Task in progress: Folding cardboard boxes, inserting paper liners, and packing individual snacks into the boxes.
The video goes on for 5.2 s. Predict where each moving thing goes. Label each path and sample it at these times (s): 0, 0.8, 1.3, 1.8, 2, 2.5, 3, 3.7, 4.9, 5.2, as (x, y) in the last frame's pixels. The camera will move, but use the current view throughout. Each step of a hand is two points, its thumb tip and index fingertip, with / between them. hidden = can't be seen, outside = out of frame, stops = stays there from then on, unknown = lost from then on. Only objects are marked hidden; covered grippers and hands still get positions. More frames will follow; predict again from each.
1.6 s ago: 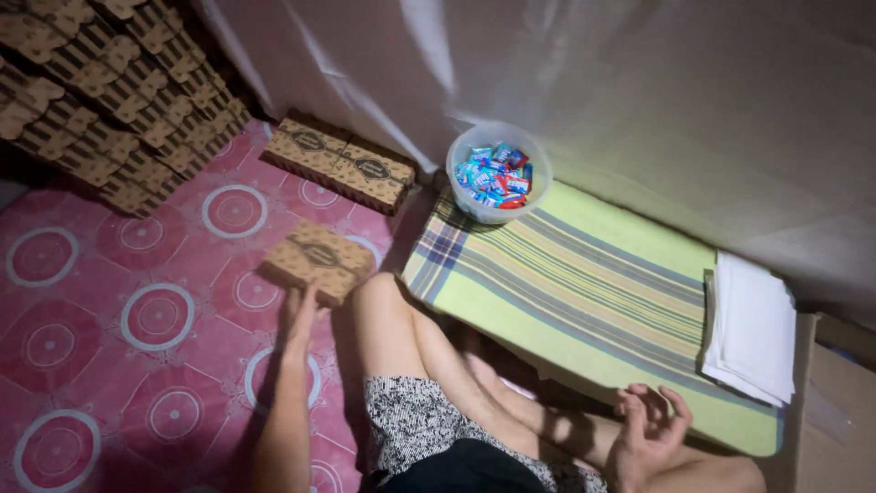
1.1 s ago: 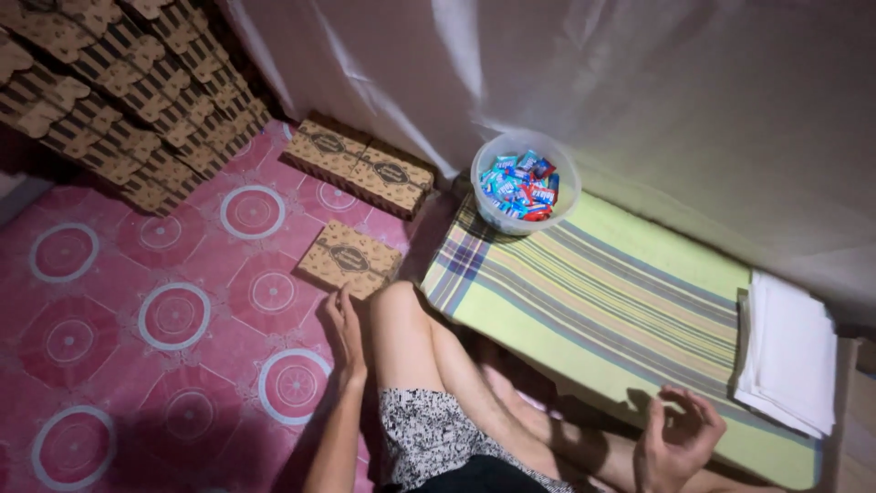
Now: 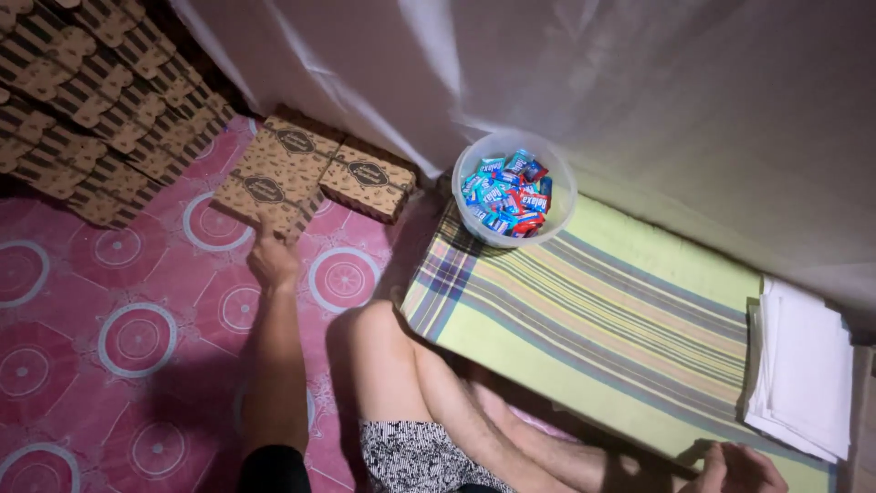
brown patterned cardboard snack box: (266, 196) (317, 219) stops
brown patterned cardboard snack box: hidden hidden outside outside outside outside outside (743, 407) (703, 417) (718, 426)
left hand: (283, 232)/(260, 211) (416, 316)/(421, 322) (575, 434)/(617, 375) (551, 407)/(623, 371) (543, 403)/(624, 367) (555, 409)/(631, 372) (568, 418)/(636, 374) (604, 427)/(627, 343) (639, 395)/(627, 352) (646, 353)/(640, 332)
right hand: (718, 452)/(752, 450) (654, 420)/(654, 409) outside outside outside outside outside (606, 409)/(623, 404) (654, 458)/(736, 414) (727, 438)/(789, 393)

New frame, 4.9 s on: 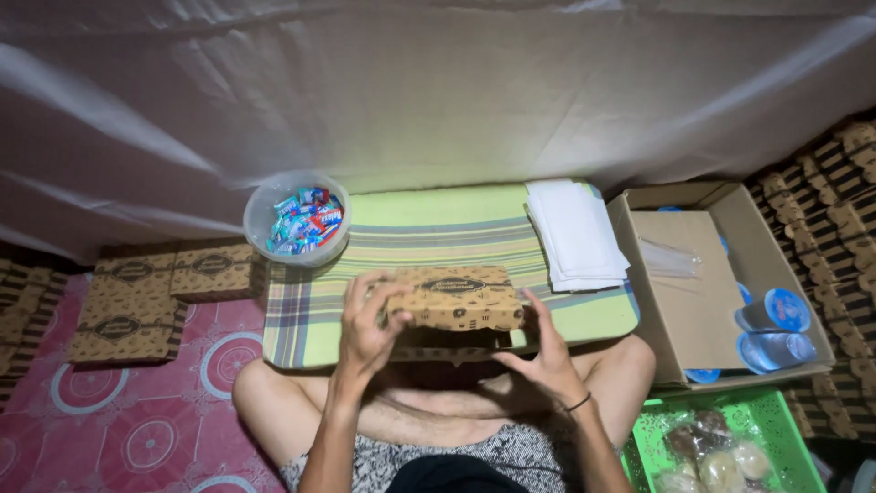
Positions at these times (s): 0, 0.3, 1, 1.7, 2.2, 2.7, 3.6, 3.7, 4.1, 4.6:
brown patterned cardboard snack box: (454, 307) (445, 308) (435, 290) (434, 285) (433, 267) (438, 265) (426, 258) stops
left hand: (412, 318)/(410, 290) (389, 285)/(410, 270) (415, 268)/(375, 243) (423, 279)/(442, 271) (424, 268)/(430, 257) (416, 355)/(400, 292) (418, 346)/(407, 290) (418, 346)/(407, 291) (419, 346)/(407, 289) (424, 346)/(395, 286)
right hand: (493, 356)/(524, 288) (504, 311)/(529, 254) (492, 261)/(510, 232) (478, 279)/(453, 269) (487, 261)/(479, 241) (490, 343)/(505, 282) (557, 256)/(571, 255) (561, 254)/(571, 256) (562, 259)/(567, 261) (596, 258)/(597, 259)

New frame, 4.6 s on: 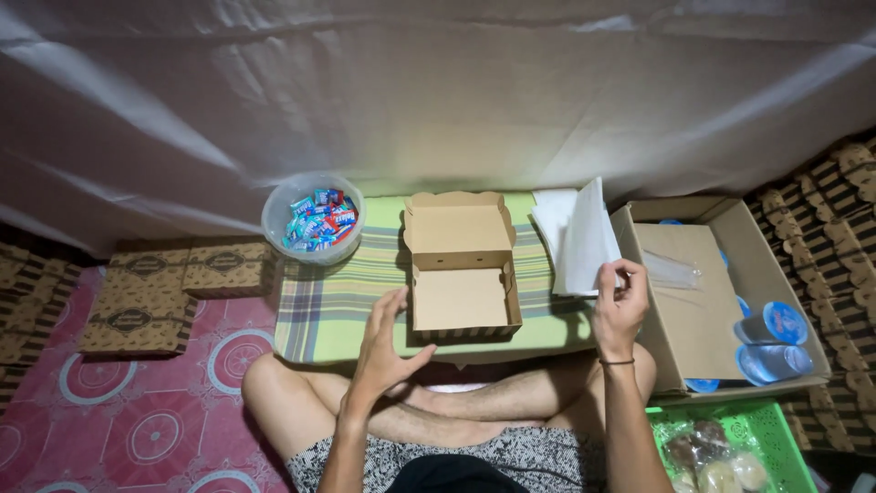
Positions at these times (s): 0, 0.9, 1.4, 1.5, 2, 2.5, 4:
white paper liner: (590, 241) (475, 330) (470, 308) (470, 311) (476, 283) (460, 301) (491, 309)
left hand: (435, 349)/(408, 289) (445, 338)/(448, 308) (437, 303)/(431, 308) (448, 309)/(440, 311) (437, 291)/(427, 289) (403, 287)/(411, 281) (419, 282)/(435, 258)
right hand: (607, 267)/(608, 268) (538, 305)/(533, 305) (510, 337)/(531, 291) (499, 346)/(518, 298) (500, 313)/(528, 280) (510, 286)/(492, 296) (542, 334)/(536, 320)

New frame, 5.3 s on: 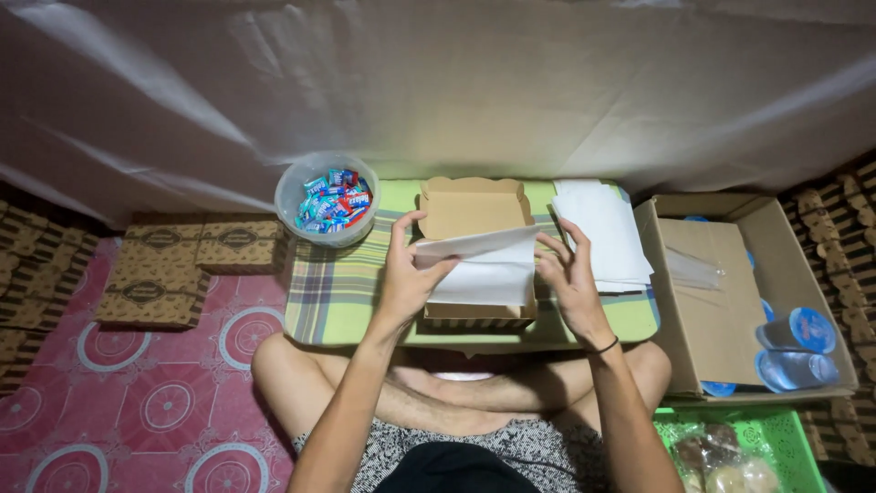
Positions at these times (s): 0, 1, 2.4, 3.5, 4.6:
white paper liner: (478, 268) (481, 282) stops
left hand: (461, 265)/(422, 211) (445, 268)/(458, 245) (449, 268)/(459, 254) (441, 272)/(455, 251) (442, 258)/(452, 252)
right hand: (542, 256)/(562, 218) (519, 284)/(515, 243) (513, 259)/(497, 252) (512, 264)/(500, 246) (510, 257)/(510, 258)

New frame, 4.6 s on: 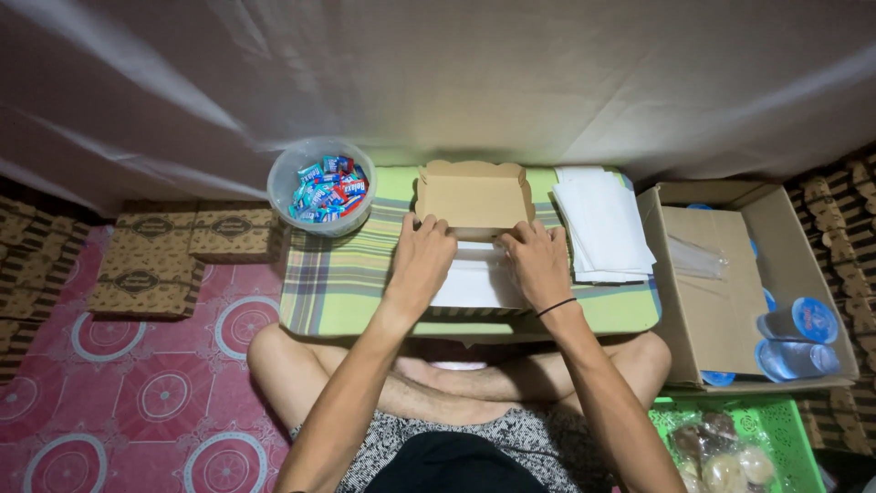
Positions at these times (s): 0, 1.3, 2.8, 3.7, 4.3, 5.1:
left hand: (437, 248)/(447, 242) (450, 254)/(460, 243) (436, 243)/(448, 235) (445, 265)/(451, 249) (450, 296)/(455, 247) (449, 304)/(452, 252)
right hand: (506, 247)/(506, 248) (505, 252)/(489, 241) (502, 244)/(496, 236) (499, 257)/(493, 254) (498, 281)/(495, 257) (500, 286)/(489, 263)

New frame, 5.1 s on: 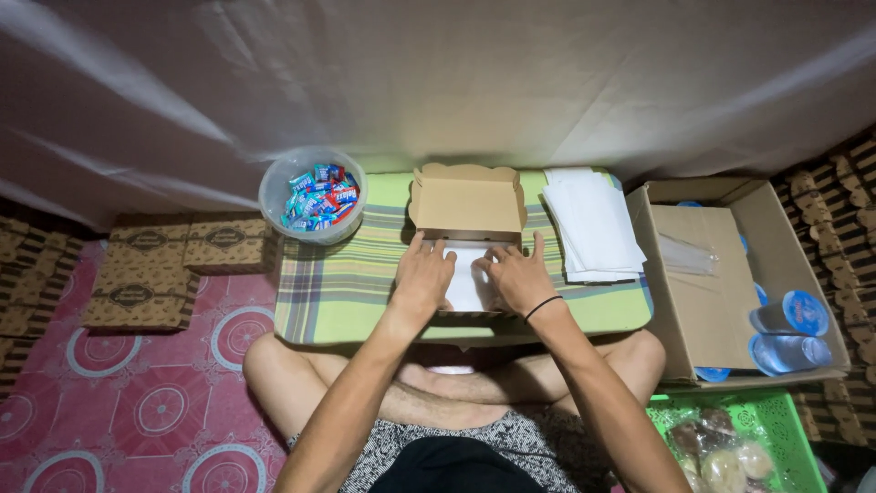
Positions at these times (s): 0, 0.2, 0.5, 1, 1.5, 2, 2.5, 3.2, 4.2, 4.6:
clear water cup with blue lid: (791, 315) (791, 315) (791, 315) (791, 315) (782, 311) (759, 296) (598, 301) (505, 304) (509, 305) (483, 309)
left hand: (445, 310)/(446, 259) (451, 303)/(448, 259) (420, 252)/(428, 236) (410, 290)/(406, 263) (414, 294)/(410, 270) (413, 293)/(407, 266) (411, 291)/(396, 269) (484, 310)/(488, 271) (472, 303)/(462, 283) (467, 281)/(469, 274)
right hand: (495, 291)/(483, 268) (488, 300)/(481, 259) (517, 269)/(517, 258) (704, 289)/(728, 279) (764, 322)/(790, 311) (759, 302)/(790, 291) (620, 289)/(611, 245) (498, 318)/(533, 245) (520, 300)/(518, 245) (501, 306)/(502, 253)

